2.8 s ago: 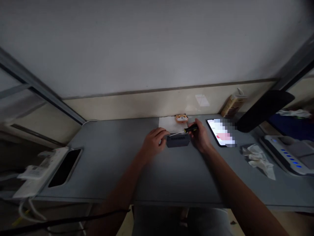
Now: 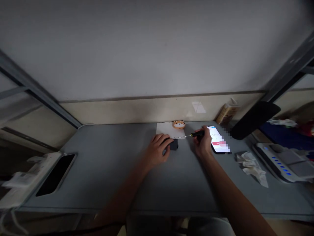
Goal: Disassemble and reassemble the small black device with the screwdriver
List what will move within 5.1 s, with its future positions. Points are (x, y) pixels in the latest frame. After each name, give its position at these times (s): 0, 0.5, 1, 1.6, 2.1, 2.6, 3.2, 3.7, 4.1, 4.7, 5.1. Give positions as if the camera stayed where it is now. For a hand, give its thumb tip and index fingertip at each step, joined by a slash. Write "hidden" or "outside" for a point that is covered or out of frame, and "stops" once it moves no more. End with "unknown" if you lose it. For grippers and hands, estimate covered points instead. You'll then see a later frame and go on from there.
black and yellow screwdriver: (195, 134) (196, 135) (198, 135) (195, 133) (197, 132) (196, 132) (200, 138) (189, 146) (187, 148) stops
left hand: (168, 145)/(174, 141) (169, 145)/(176, 138) (170, 146)/(177, 140) (163, 140)/(169, 136) (163, 138)/(164, 140) (167, 150)/(168, 140) (163, 140)/(164, 141) stops
right hand: (205, 122)/(199, 132) (203, 123)/(199, 132) (206, 122)/(202, 131) (207, 121)/(199, 130) (209, 120)/(201, 130) (205, 120)/(201, 128) (206, 122)/(201, 135) (184, 137)/(187, 149) (184, 139)/(186, 151) stops

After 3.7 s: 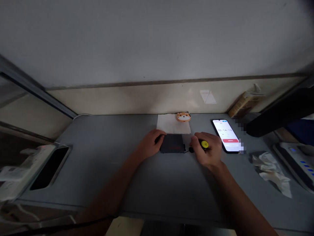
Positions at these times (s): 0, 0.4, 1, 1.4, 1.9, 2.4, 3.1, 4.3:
black and yellow screwdriver: (196, 147) (193, 150) (194, 151) (194, 151) (195, 151) (190, 151) (187, 149) (197, 136)
left hand: (162, 136)/(166, 137) (162, 136)/(167, 137) (161, 136)/(167, 136) (162, 136)/(167, 136) (161, 136)/(167, 136) (161, 136)/(167, 136) (164, 137)/(169, 140) (165, 124)/(165, 125)
right hand: (191, 136)/(193, 150) (191, 138)/(192, 152) (193, 139)/(193, 154) (194, 139)/(194, 153) (195, 140)/(195, 154) (191, 139)/(188, 154) (189, 138)/(181, 151) (210, 121)/(199, 132)

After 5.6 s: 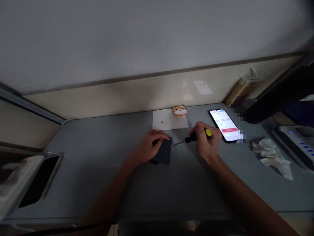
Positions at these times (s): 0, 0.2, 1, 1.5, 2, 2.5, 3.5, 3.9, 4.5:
black and yellow screwdriver: (192, 138) (190, 146) (196, 141) (208, 128) (218, 122) (203, 137) (203, 136) (191, 139) (194, 138)
small black device body: (162, 152) (162, 152) (164, 150) (160, 149) (161, 150) (171, 149) (166, 147) stops
black device cover with red lettering: (163, 151) (163, 151) (165, 149) (161, 147) (162, 148) (171, 147) (189, 143) (185, 144) (185, 144)
tiny black screw: (174, 145) (174, 159) (174, 155) (165, 138) (158, 125) stops
left hand: (162, 139)/(169, 142) (166, 142)/(170, 142) (176, 158)/(175, 151) (160, 125)/(160, 127) (163, 147)/(164, 137) (167, 160)/(166, 142) (166, 158)/(169, 136) (167, 157)/(169, 136) (167, 156)/(170, 137)
right hand: (196, 124)/(190, 139) (189, 129)/(187, 146) (200, 125)/(194, 141) (220, 113)/(209, 123) (231, 110)/(220, 118) (203, 121)/(202, 136) (206, 123)/(198, 138) (192, 127)/(189, 142) (197, 126)/(191, 140)

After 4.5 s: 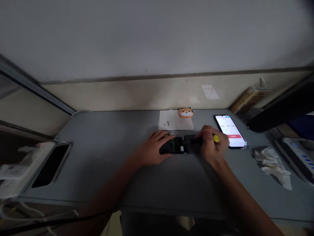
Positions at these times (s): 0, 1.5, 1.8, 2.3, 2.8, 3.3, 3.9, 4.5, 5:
black and yellow screwdriver: (201, 140) (192, 125) (194, 125) (195, 125) (193, 126) (192, 126) (196, 125) (194, 128) (192, 130)
left hand: (171, 154)/(175, 137) (176, 153)/(176, 147) (175, 152)/(177, 147) (175, 153)/(177, 146) (176, 153)/(177, 146) (176, 153)/(177, 145) (176, 152)/(177, 146) (175, 152)/(177, 146) (175, 151)/(178, 141)
right hand: (205, 128)/(197, 141) (199, 112)/(194, 122) (201, 114)/(196, 123) (206, 111)/(196, 121) (200, 115)/(195, 122) (198, 117)/(194, 124) (201, 114)/(195, 120) (200, 117)/(192, 130) (200, 119)/(190, 132)

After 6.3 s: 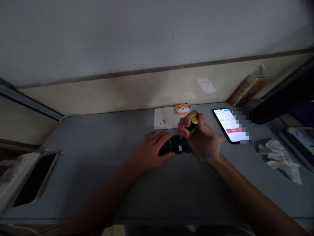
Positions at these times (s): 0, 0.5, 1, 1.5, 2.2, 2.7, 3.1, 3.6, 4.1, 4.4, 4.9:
black and yellow screwdriver: (191, 126) (190, 129) (192, 129) (188, 132) (189, 133) (189, 132) (190, 130) (193, 128) (191, 128) (191, 129) (198, 125)
left hand: (173, 151)/(174, 135) (173, 152)/(174, 136) (174, 153)/(175, 137) (175, 150)/(175, 139) (175, 151)/(175, 137) (175, 151)/(177, 138) (174, 149)/(176, 138) (174, 149)/(176, 138) (175, 149)/(176, 138) (175, 150)/(177, 139) (172, 146)/(174, 142)
right hand: (199, 110)/(189, 128) (197, 112)/(188, 131) (197, 114)/(188, 132) (194, 116)/(185, 134) (196, 115)/(185, 134) (197, 114)/(186, 133) (199, 112)/(188, 131) (203, 108)/(191, 127) (203, 108)/(190, 126) (201, 111)/(189, 128) (209, 105)/(199, 125)

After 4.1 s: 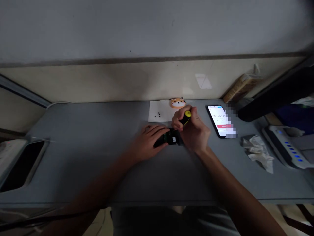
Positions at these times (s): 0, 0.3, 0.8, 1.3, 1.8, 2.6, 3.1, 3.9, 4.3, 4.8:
black and yellow screwdriver: (184, 120) (183, 121) (190, 118) (191, 118) (198, 117) (165, 113) stops
left hand: (168, 141)/(170, 130) (168, 141)/(171, 131) (166, 138)/(167, 134) (159, 122)/(160, 124) (168, 113)/(168, 115) (156, 126)/(155, 131) (156, 129)/(154, 134) stops
right hand: (196, 101)/(183, 119) (194, 104)/(181, 120) (202, 99)/(191, 117) (204, 103)/(205, 107) (209, 102)/(209, 107) (174, 92)/(169, 107) (173, 94)/(165, 103) (175, 92)/(169, 103) (172, 95)/(169, 103) (170, 95)/(169, 106)

